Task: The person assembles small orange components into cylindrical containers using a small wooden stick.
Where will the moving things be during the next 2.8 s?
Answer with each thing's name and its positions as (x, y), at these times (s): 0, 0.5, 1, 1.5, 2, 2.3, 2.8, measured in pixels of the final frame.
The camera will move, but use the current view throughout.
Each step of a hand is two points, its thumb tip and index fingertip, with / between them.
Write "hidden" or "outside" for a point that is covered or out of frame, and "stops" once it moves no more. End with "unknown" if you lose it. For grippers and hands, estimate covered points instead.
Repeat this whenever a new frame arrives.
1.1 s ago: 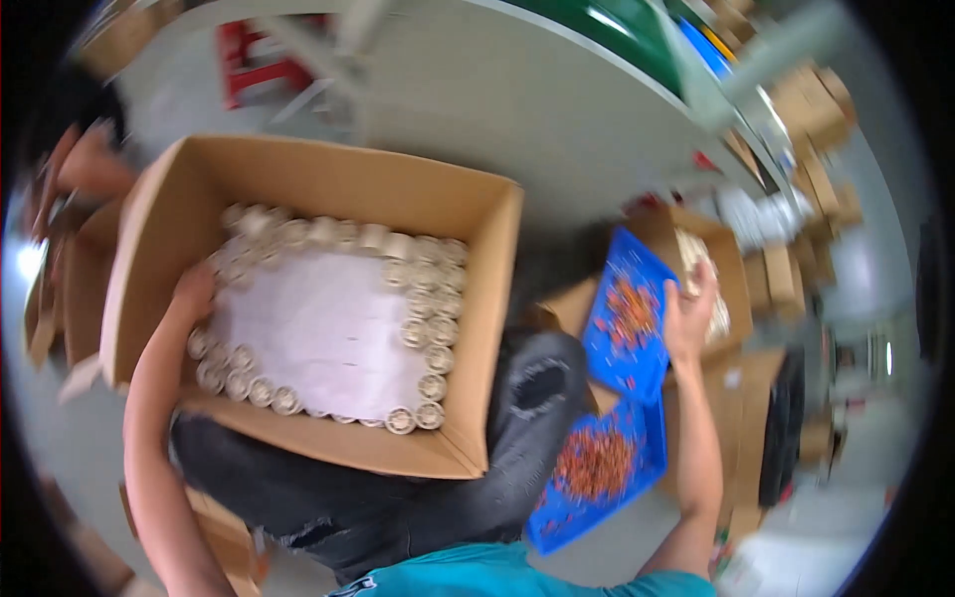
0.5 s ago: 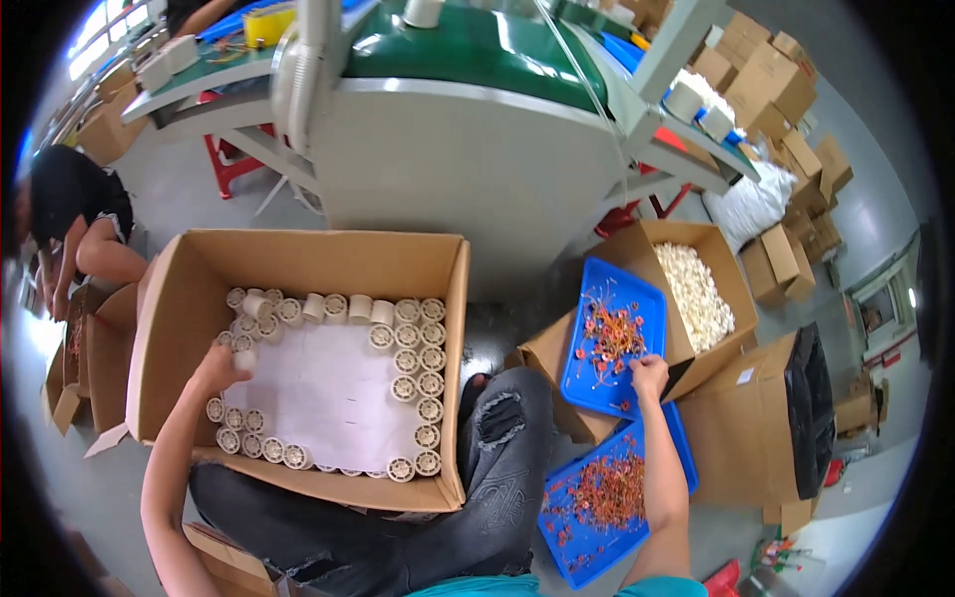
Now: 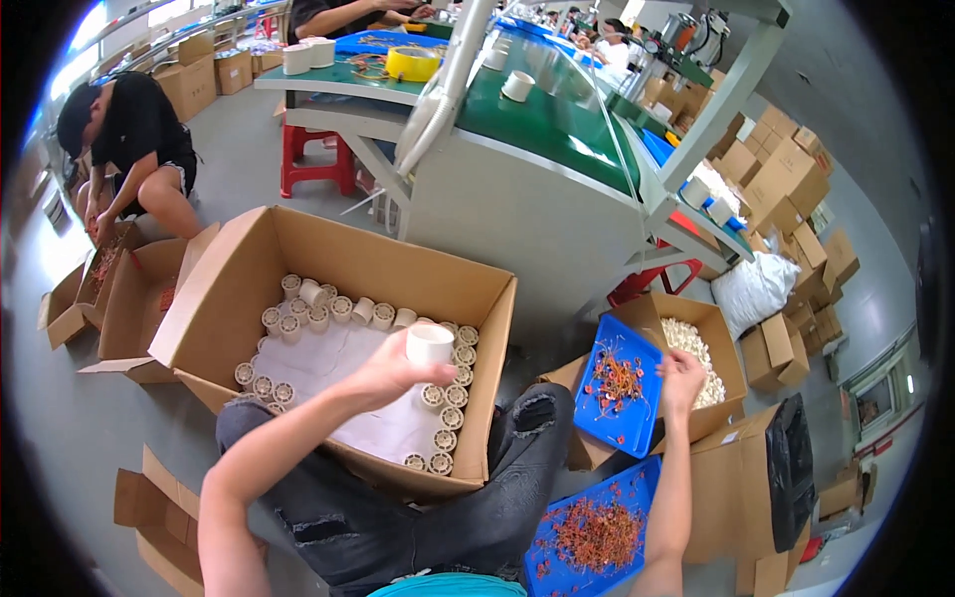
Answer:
white plastic cylindrical container: (428, 346) (352, 328) (343, 309) (362, 317) (385, 339) (391, 346) (390, 349)
small orange wired component: hidden (394, 315) (425, 301) (405, 324) (403, 327) hidden hidden
left hand: (447, 370)/(445, 345) (377, 342)/(375, 325) (369, 320)/(351, 289) (378, 329)/(365, 293) (396, 346)/(390, 313) (403, 355)/(400, 323) (401, 358)/(399, 325)
right hand: (666, 359)/(669, 348) (402, 315)/(400, 299) (442, 305)/(441, 288) (421, 326)/(423, 310) (398, 344)/(397, 328) (394, 351)/(391, 336) (392, 350)/(386, 336)

